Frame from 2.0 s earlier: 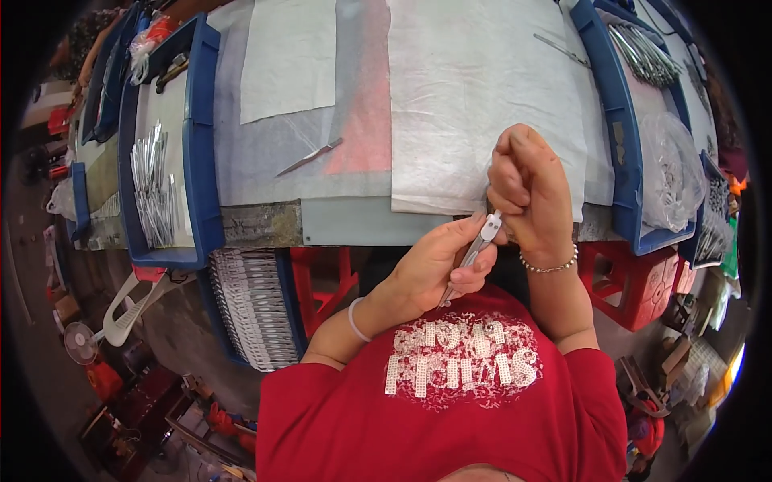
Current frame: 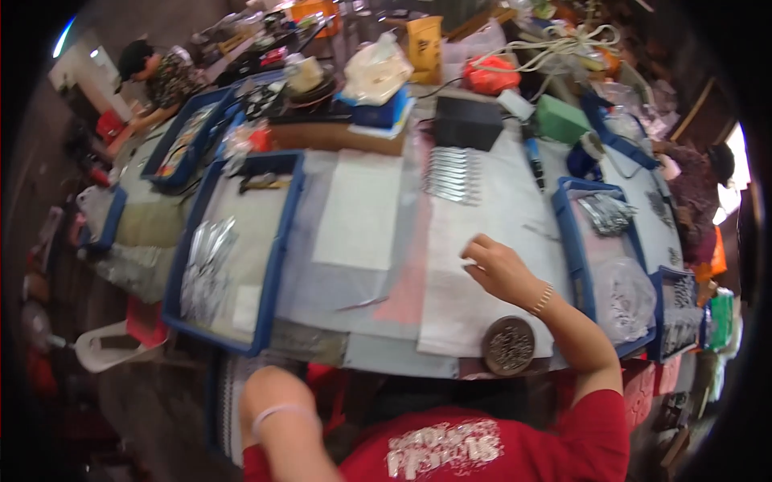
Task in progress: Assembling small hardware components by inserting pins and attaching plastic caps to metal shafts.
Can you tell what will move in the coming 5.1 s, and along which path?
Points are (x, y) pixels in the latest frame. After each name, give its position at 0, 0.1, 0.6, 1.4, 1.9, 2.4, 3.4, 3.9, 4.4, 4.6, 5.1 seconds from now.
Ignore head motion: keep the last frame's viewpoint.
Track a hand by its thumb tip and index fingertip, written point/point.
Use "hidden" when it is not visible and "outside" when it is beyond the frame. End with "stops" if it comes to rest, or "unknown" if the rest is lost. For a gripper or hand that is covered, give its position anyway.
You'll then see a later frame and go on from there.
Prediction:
plain metal compass leg: (362, 304) (362, 304) (402, 327) (471, 363) (470, 381) (471, 376) (434, 341) (430, 373) (478, 363) (480, 364) (477, 387)
metal compass leg with thumbscrew: (542, 233) (542, 233) (542, 233) (542, 233) (542, 233) (542, 233) (534, 223) (526, 309) (488, 356) (490, 358) (479, 389)
right hand: (470, 270)/(469, 261) (482, 300)/(479, 289) (478, 387)/(477, 376) (490, 349)/(481, 349) (479, 350)/(471, 356) (475, 347)/(469, 353) (544, 230)/(541, 222) (535, 291)/(534, 291) (485, 362)/(487, 353) (486, 365)/(489, 357) (489, 360)/(491, 363)

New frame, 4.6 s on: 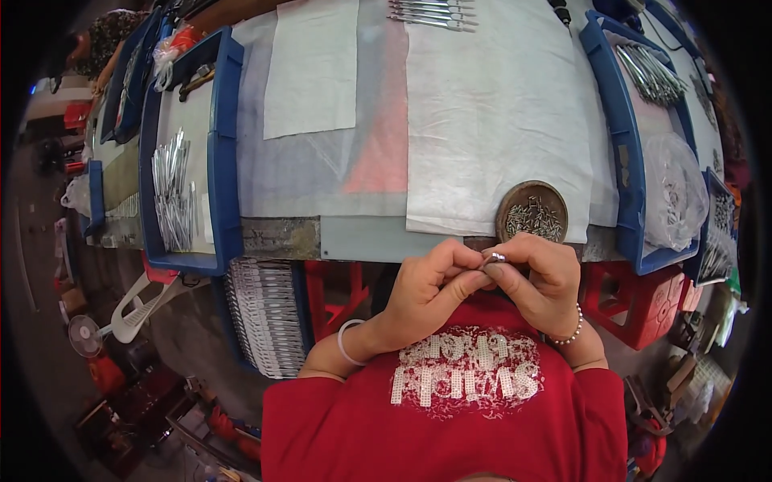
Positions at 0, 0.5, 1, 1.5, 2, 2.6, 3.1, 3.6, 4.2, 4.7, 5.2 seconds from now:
plain metal compass leg: (486, 260) (481, 295) (489, 271) (492, 274) (483, 214) (485, 218) (534, 285) (518, 283) (516, 289) (556, 291) (515, 305)
metal compass leg with thumbscrew: (497, 257) (483, 299) (495, 272) (497, 276) (488, 214) (490, 217) (533, 287) (517, 286) (515, 291) (559, 289) (517, 307)
white plastic cap: hidden hidden hidden hidden hidden hidden hidden hidden (674, 183) (586, 268) (553, 266)
left hand: (479, 275)/(481, 268) (488, 281)/(487, 278) (501, 240)/(500, 242) (511, 253)/(504, 249) (483, 234)/(476, 226) (482, 235)/(475, 226) (527, 247)/(536, 275) (522, 259)/(525, 283) (520, 272)/(526, 289) (553, 281)/(556, 299) (522, 266)/(538, 299)
right hand: (491, 270)/(494, 256) (495, 260)/(500, 264) (498, 212)/(508, 226) (508, 219)/(514, 231) (480, 223)/(487, 219) (483, 225)/(489, 224) (568, 270)/(564, 268) (665, 189)/(665, 185) (675, 198)/(679, 179) (590, 281)/(592, 251) (564, 278)/(559, 252)

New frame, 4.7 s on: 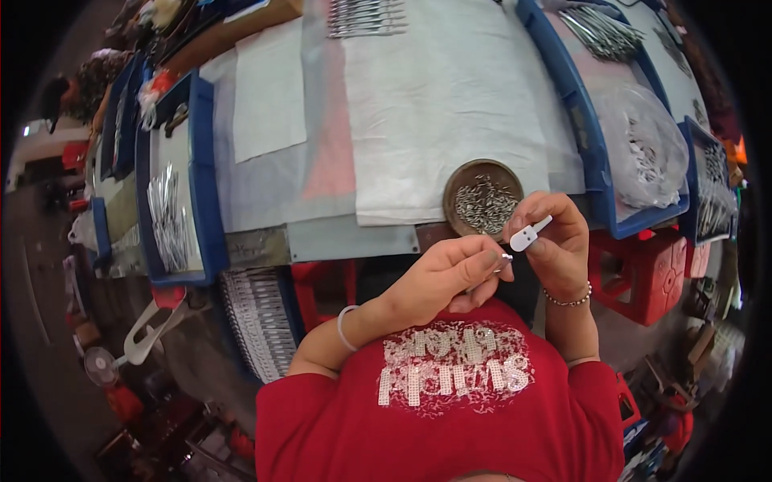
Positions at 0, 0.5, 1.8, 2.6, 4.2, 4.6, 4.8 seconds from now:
plain metal compass leg: (499, 264) (455, 283) (448, 283) (422, 269) (433, 269) (446, 282) (445, 284)
metal compass leg with thumbscrew: (504, 261) (459, 285) (452, 284) (425, 270) (434, 271) (447, 283) (447, 285)
white plastic cap: (527, 235) (490, 238) (465, 251) (433, 230) (452, 227) (466, 246) (470, 255)
left hand: (491, 253)/(503, 273) (459, 243)/(480, 275) (451, 241)/(473, 262) (417, 227)/(441, 247) (434, 225)/(450, 246) (449, 247)/(475, 239) (455, 258)/(480, 251)
right hand: (534, 248)/(532, 216) (501, 249)/(494, 223) (469, 154)/(456, 176) (503, 171)/(501, 161) (463, 234)/(465, 231) (457, 258)/(451, 242) (462, 269)/(456, 254)

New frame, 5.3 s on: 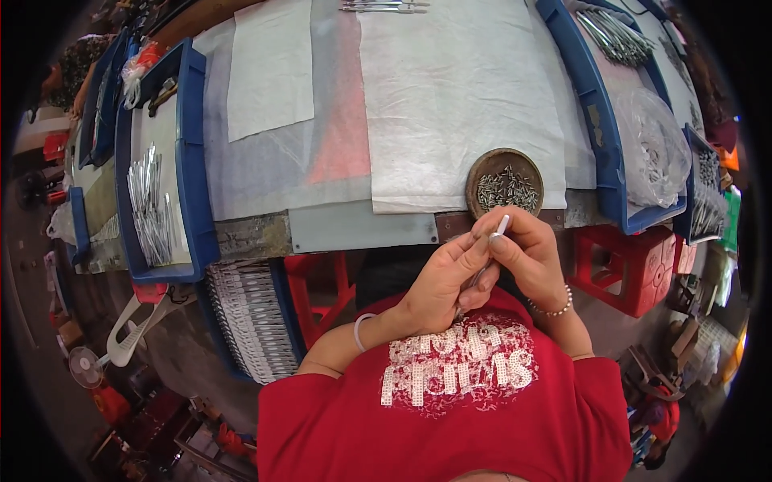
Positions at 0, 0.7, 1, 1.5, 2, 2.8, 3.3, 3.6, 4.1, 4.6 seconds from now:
plain metal compass leg: (475, 280) (452, 266) (452, 251) (459, 242) (459, 242) (459, 242) (457, 241) (459, 243) (463, 247) (479, 272)
metal compass leg with thumbscrew: (478, 281) (456, 267) (455, 253) (463, 243) (463, 243) (463, 243) (459, 242) (461, 244) (465, 248) (484, 273)
white plastic cap: (499, 231) (467, 226) (468, 214) (474, 207) (474, 208) (474, 208) (473, 205) (477, 209) (481, 212) (499, 240)
left hand: (480, 236)/(502, 243) (448, 223)/(479, 240) (452, 218)/(480, 236) (456, 216)/(480, 230) unknown
right hand: (493, 238)/(484, 230) (512, 167)/(516, 163) (534, 166)/(536, 159) (509, 168)/(516, 165) (508, 166)/(517, 164) (492, 223)/(492, 211) (487, 224)/(488, 203) (485, 224)/(469, 203) (484, 233)/(477, 216) (532, 151)/(513, 169)

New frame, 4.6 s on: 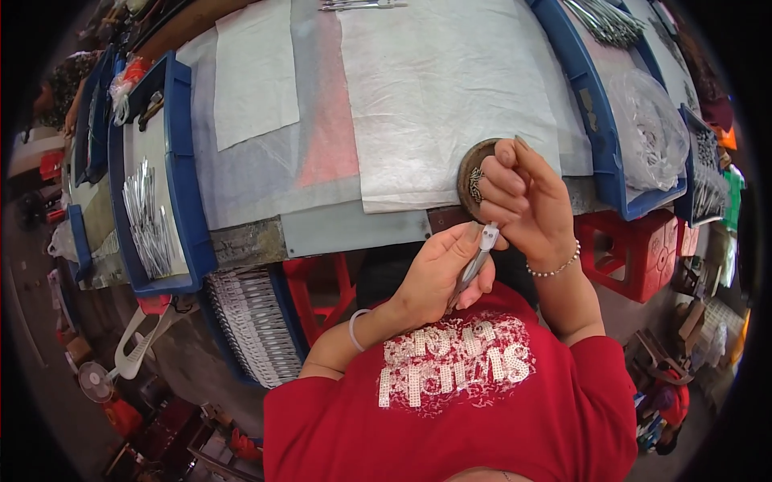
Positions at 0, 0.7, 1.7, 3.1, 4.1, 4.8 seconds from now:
plain metal compass leg: (468, 271) (471, 266) (374, 28) (358, 11) stops
metal compass leg with thumbscrew: (473, 272) (476, 268) (376, 31) (358, 12) stops
white plastic cap: (489, 236) (493, 233) (342, 39) (397, 11) stops
left hand: (473, 224)/(499, 246) (478, 221)/(503, 246) (250, 185)/(268, 154) (164, 273)/(165, 259) (175, 226)/(167, 220) (166, 222)/(162, 220)
right hand: (522, 141)/(504, 160) (522, 137)/(516, 159) (403, 31)/(393, 25) (378, 211)/(357, 201) (391, 278)/(379, 259) (408, 290)/(395, 270)

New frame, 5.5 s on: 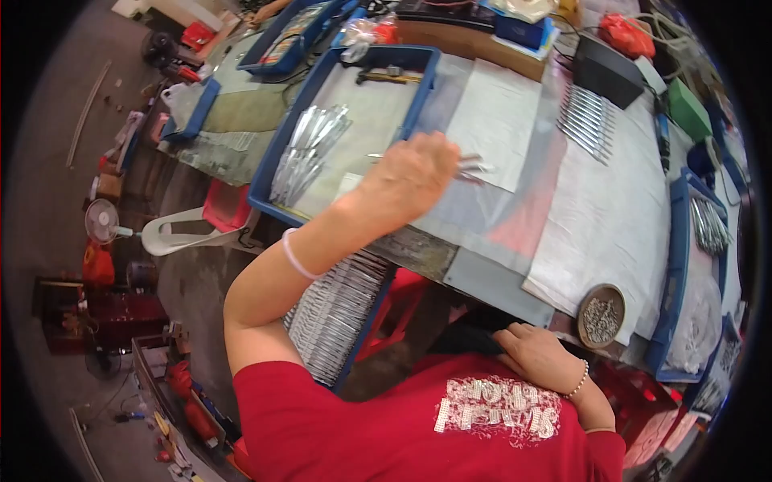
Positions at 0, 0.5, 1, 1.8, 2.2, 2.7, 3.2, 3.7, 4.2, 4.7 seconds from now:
bunch of metal compass legs: (449, 165) (481, 218) stops
plain metal compass leg: hidden hidden hidden (525, 296) (539, 300) (576, 326) (596, 325) (576, 309) (581, 312) (565, 298)
left hand: (438, 168)/(443, 159) (481, 225)/(489, 214) (480, 220)/(487, 207) (525, 310)/(535, 297) (535, 314)/(545, 306) (573, 329)/(583, 328) (594, 324)/(601, 325) (576, 301)/(584, 300) (581, 304)/(590, 303) (565, 289)/(573, 284)
right hand: (505, 360)/(506, 341) (567, 359)/(569, 346) (661, 462)/(659, 469) (642, 468)/(651, 471) (631, 429)/(631, 425) (564, 398)/(559, 397) (706, 327)/(706, 319) (725, 290)/(723, 286) (714, 233)/(712, 230) (693, 205)/(693, 202)

